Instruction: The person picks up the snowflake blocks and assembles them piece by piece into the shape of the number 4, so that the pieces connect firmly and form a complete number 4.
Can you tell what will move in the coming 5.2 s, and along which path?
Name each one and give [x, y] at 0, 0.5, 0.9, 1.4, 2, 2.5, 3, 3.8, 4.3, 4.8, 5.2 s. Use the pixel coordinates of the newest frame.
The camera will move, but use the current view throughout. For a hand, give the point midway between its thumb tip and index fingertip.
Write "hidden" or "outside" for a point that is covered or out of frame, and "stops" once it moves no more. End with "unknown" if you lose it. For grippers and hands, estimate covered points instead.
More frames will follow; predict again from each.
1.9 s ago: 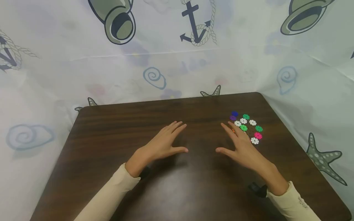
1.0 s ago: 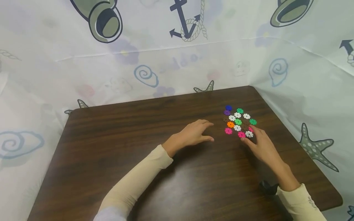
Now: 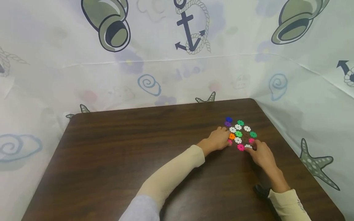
pink snowflake block: [230, 142] [225, 145] [217, 144] [203, 127] [189, 118] [191, 117] [196, 119] [196, 122] stops
white snowflake block: [248, 147] [248, 148] [242, 143] [225, 128] [208, 119] [207, 118] [206, 118] [202, 122] [201, 124] stops
left hand: [225, 140] [219, 144] [212, 144] [200, 128] [186, 118] [188, 118] [192, 120] [192, 123] stops
right hand: [245, 147] [244, 147] [236, 142] [220, 127] [204, 117] [204, 116] [202, 116] [198, 121] [197, 122] [196, 122] [207, 117]

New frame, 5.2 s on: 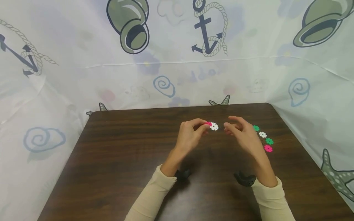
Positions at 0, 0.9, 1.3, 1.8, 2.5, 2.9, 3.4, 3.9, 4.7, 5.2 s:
green snowflake block: [269, 141] [269, 141] [269, 141] [269, 141] [266, 141] [268, 136] [250, 122] [242, 118] [229, 121] [225, 122]
right hand: [221, 120] [262, 128] [268, 137] [268, 143] [265, 142] [268, 135] [248, 121] [237, 118] [225, 120] [221, 121]

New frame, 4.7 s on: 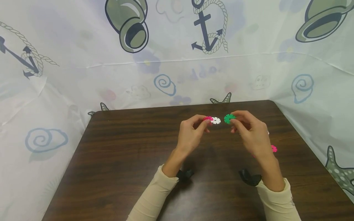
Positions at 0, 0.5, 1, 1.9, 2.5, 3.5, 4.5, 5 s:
green snowflake block: [230, 119] [225, 119] [224, 119] [222, 122] stops
right hand: [227, 118] [223, 120] [221, 119] [219, 120] [239, 111] [267, 129] [261, 133] [257, 136]

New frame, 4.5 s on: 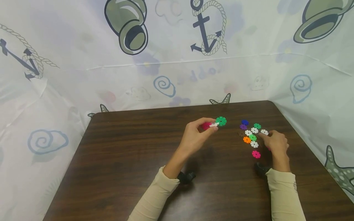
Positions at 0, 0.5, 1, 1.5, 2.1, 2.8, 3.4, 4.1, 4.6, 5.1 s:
pink snowflake block: [206, 126] [206, 126] [204, 125] [201, 125] [199, 125] [197, 125] stops
white snowflake block: [214, 125] [214, 124] [212, 123] [209, 122] [207, 123] [203, 123] stops
green snowflake block: [221, 122] [221, 122] [219, 120] [216, 119] [214, 121] [212, 123] stops
brown snowflake block: [261, 137] [260, 136] [259, 129] [252, 118] [246, 115] [231, 117] [222, 120] [220, 120] [219, 120] [217, 121]
right hand: [260, 133] [256, 136] [255, 128] [248, 116] [242, 113] [228, 115] [219, 118] [216, 119] [215, 119] [213, 120]

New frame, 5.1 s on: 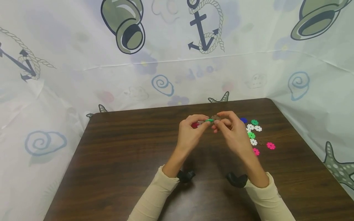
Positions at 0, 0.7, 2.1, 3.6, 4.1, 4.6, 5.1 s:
pink snowflake block: [271, 146] [271, 146] [271, 146] hidden [259, 129] [248, 116] [237, 112]
right hand: [211, 118] [231, 111] [267, 124] unknown

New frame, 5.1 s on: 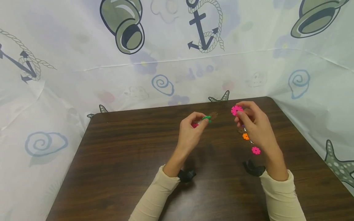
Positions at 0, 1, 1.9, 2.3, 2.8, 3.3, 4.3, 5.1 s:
pink snowflake block: [237, 110] [225, 114] [221, 114] stops
right hand: [232, 110] [221, 113] [216, 113] [219, 111] [233, 112] [253, 110] [255, 126] [255, 129]

